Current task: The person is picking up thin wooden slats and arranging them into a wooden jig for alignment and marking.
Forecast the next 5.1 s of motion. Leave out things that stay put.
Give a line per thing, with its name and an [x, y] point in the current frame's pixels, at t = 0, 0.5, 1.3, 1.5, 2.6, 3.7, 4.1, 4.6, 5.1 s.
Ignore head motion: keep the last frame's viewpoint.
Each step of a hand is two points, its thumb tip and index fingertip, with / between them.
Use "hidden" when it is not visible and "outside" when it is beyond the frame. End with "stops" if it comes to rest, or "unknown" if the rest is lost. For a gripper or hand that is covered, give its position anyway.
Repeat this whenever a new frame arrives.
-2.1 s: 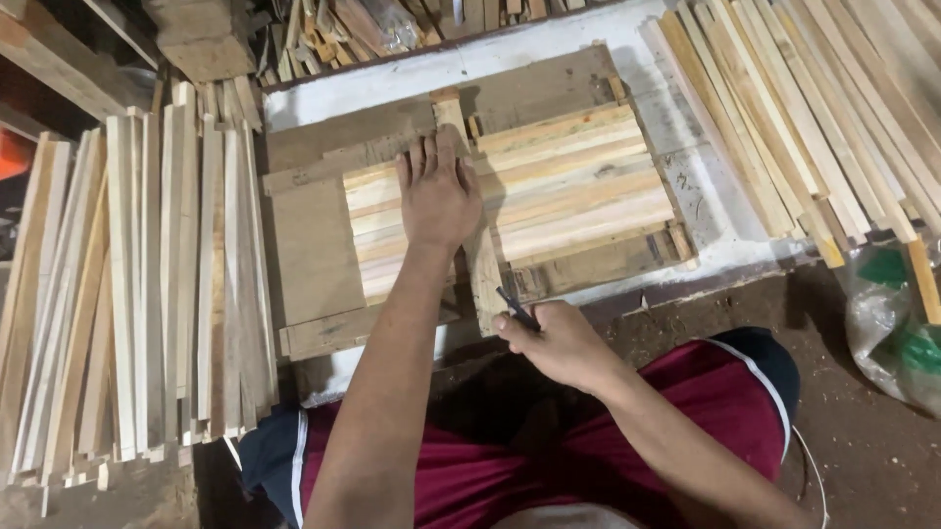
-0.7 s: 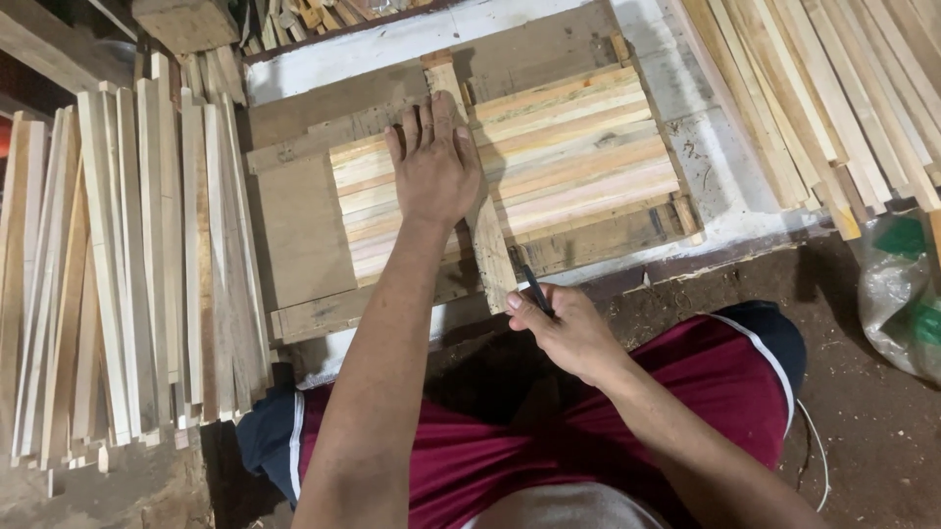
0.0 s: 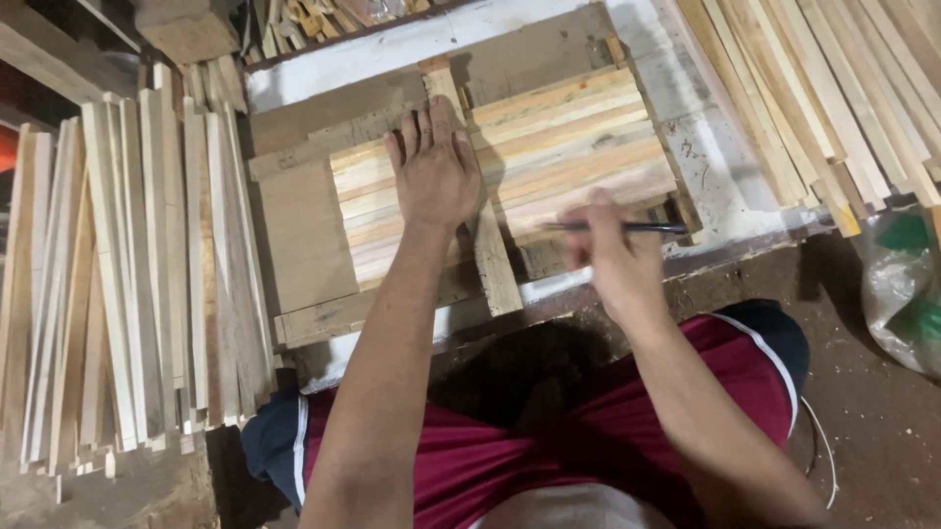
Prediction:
flat wooden straightedge: [470, 188] [480, 193] [479, 190] [479, 190] [627, 160] stops
black pen: [617, 226] [507, 125] [519, 144] [527, 173] [715, 237] [678, 75] [714, 84] [750, 183] [713, 131]
left hand: [460, 136]/[431, 101] [461, 150]/[442, 107] [467, 138]/[441, 103] [465, 138]/[440, 106] [623, 101]/[600, 71] [610, 112]/[596, 65] [641, 102]/[615, 58] [628, 100]/[604, 62] [619, 101]/[601, 66]
right hand: [588, 203]/[563, 216] [481, 106]/[473, 128] [484, 134]/[478, 164] [494, 164]/[495, 200] [678, 246]/[681, 282] [653, 57]/[635, 91] [681, 77]/[663, 118] [713, 161]/[688, 199] [693, 110]/[665, 133]

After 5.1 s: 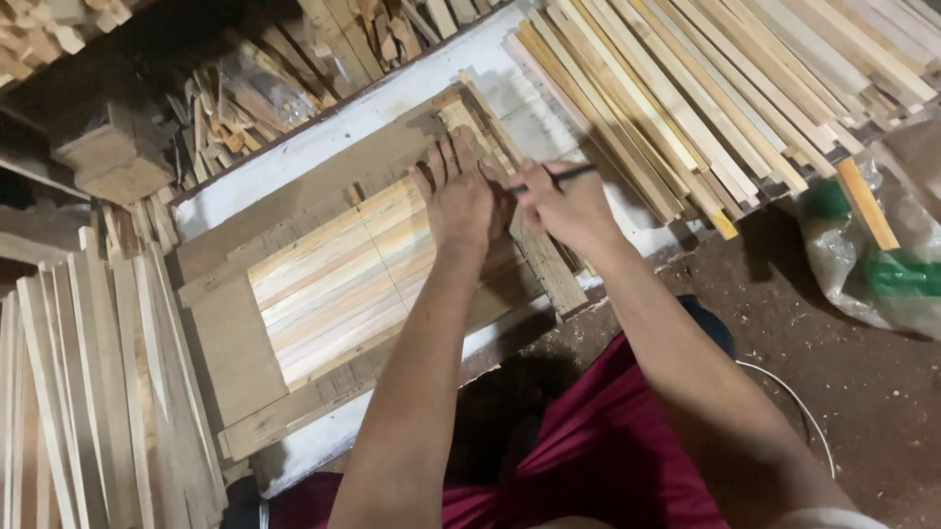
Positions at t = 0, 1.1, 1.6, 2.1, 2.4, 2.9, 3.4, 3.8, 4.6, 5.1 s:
flat wooden straightedge: [510, 209] [517, 183] [573, 184] [553, 181] stops
black pen: [553, 179] [530, 211] [595, 203] stops
bunch of wooden slats: [397, 273] [397, 273] [397, 273] [397, 273] [388, 273] [367, 297] [356, 327] [299, 392] [293, 403] [301, 395]
left hand: [477, 163]/[455, 133] [465, 161]/[452, 138] [507, 217]/[486, 183] [366, 274]/[362, 264] [287, 357]/[263, 357] [153, 375]/[179, 348] [260, 340]/[276, 316] [208, 411]/[219, 395] [212, 429]/[221, 410] [224, 426]/[236, 393]
right hand: [529, 165]/[518, 187] [508, 229]/[529, 207] [598, 221]/[588, 201] [534, 205]/[522, 192] [406, 328]/[387, 271] [400, 320]/[389, 261] [387, 357]/[372, 291] [358, 303]/[361, 257] [375, 317]/[366, 272] [358, 326]/[352, 299]

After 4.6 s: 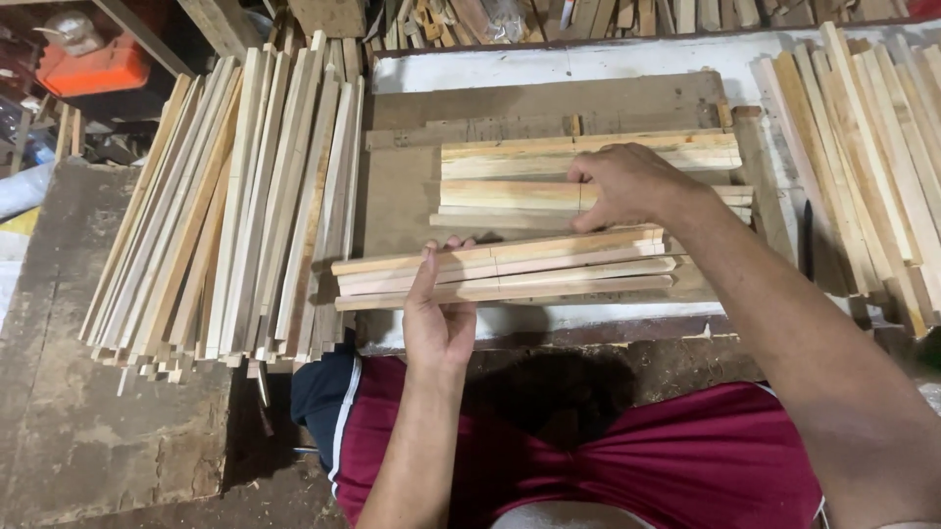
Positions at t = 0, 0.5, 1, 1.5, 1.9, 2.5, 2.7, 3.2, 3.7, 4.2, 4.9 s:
bunch of wooden slats: [503, 269] [506, 267] [514, 263] [513, 246] [515, 242] [487, 216] [438, 221] [236, 171] [257, 198] [265, 182] [265, 182]
left hand: [427, 253]/[431, 241] [434, 256]/[431, 236] [429, 241]/[440, 234] [458, 204]/[460, 205] [457, 208]/[458, 210] [411, 181]/[427, 174] [363, 139]/[389, 161] [208, 80]/[207, 90] [212, 121]/[215, 118] [188, 142]/[179, 145] [757, 202]/[748, 188]
right hand: [582, 237]/[585, 195] [567, 236]/[563, 211] [538, 208]/[544, 177] [559, 181]/[558, 151] [581, 195]/[585, 155] [481, 216]/[507, 193] [428, 253]/[450, 209] [190, 147]/[224, 214] [240, 177]/[272, 147] [306, 170]/[332, 148] [817, 215]/[824, 207]

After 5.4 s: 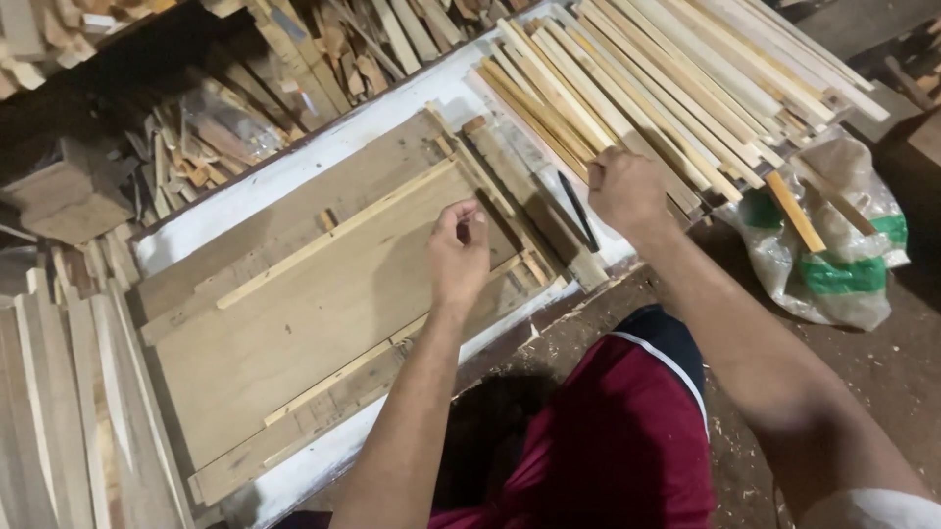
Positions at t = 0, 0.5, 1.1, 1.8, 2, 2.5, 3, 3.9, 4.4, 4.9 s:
thin yellowish wooden slat: [566, 135] [396, 210] [382, 332] [401, 331] stops
thin pale wooden slat: hidden hidden hidden hidden [575, 115] [379, 276] [384, 327] [395, 322] stops
left hand: [483, 219]/[479, 210] [323, 213]/[313, 208] [247, 400]/[239, 406] [415, 321]/[399, 319] [437, 297]/[424, 284] [250, 310]/[234, 302] [274, 391]/[273, 396] [460, 307]/[446, 292] [461, 311]/[449, 294] [461, 317]/[450, 298]
right hand: [598, 172]/[602, 174] [514, 225]/[501, 219] [413, 309]/[422, 303] [601, 172]/[607, 168] [595, 161]/[606, 155] [449, 267]/[438, 250] [413, 307]/[419, 302] [602, 171]/[628, 162] [609, 170]/[625, 160] [606, 163]/[617, 151]

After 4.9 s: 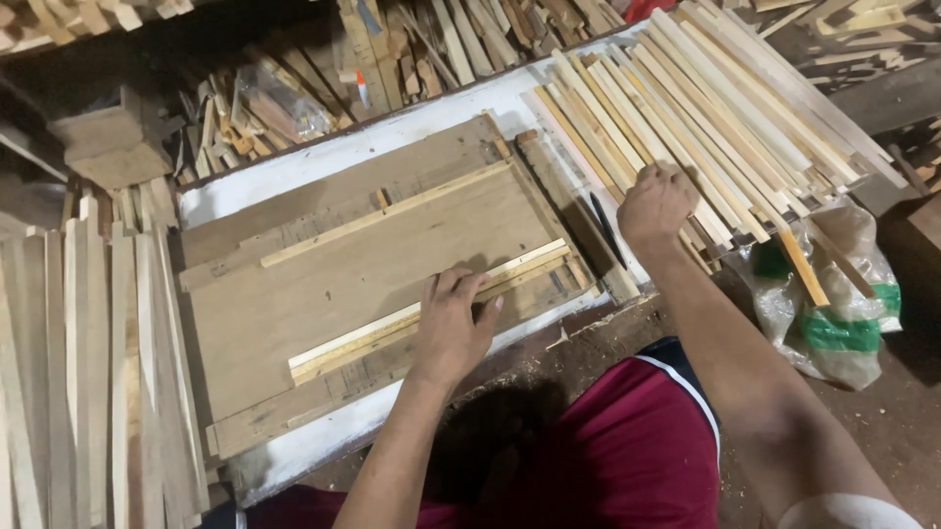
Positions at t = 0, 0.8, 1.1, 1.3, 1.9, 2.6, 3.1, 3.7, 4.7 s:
thin tan wooden slat: hidden [497, 187] [387, 274] [402, 285] [415, 290] stops
thin cream wooden slat: hidden hidden hidden hidden hidden [464, 131] [367, 289] [414, 283] [414, 283]
left hand: [499, 302]/[488, 284] [411, 283]/[412, 258] [305, 332]/[314, 312] [299, 336]/[301, 319] [358, 321]/[328, 320] [348, 266]/[307, 234] [242, 328]/[241, 330] [402, 295]/[388, 299] [311, 287]/[292, 259]
right hand: [638, 191]/[649, 182] [465, 223]/[469, 224] [428, 262]/[423, 243] [444, 271]/[444, 268] [555, 188]/[553, 183] [568, 190]/[560, 171] [453, 253]/[453, 244] [621, 178]/[617, 173] [489, 228]/[486, 224]

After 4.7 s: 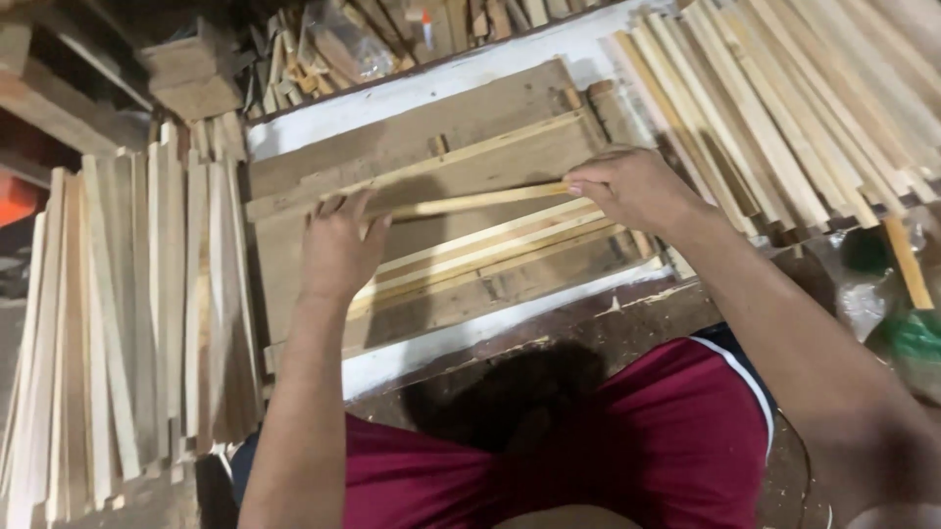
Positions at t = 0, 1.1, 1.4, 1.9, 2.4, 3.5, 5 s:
thin golden wooden slat: [470, 201] [485, 223] stops
thin whitish wooden slat: hidden hidden [768, 106] [526, 150] [461, 219] stops
thin pale wooden slat: hidden hidden hidden hidden hidden [754, 109] [454, 215]
left hand: [389, 224]/[374, 195] [485, 234]/[454, 235] [605, 219]/[577, 201] [512, 181]/[491, 124] [378, 241]/[375, 237] [668, 198]/[639, 177] [330, 240]/[320, 246]
right hand: [574, 185]/[570, 181] [776, 161]/[785, 163] [771, 178]/[788, 178] [625, 181]/[626, 165] [525, 201]/[527, 196] [745, 187]/[764, 193] [522, 199]/[522, 195]

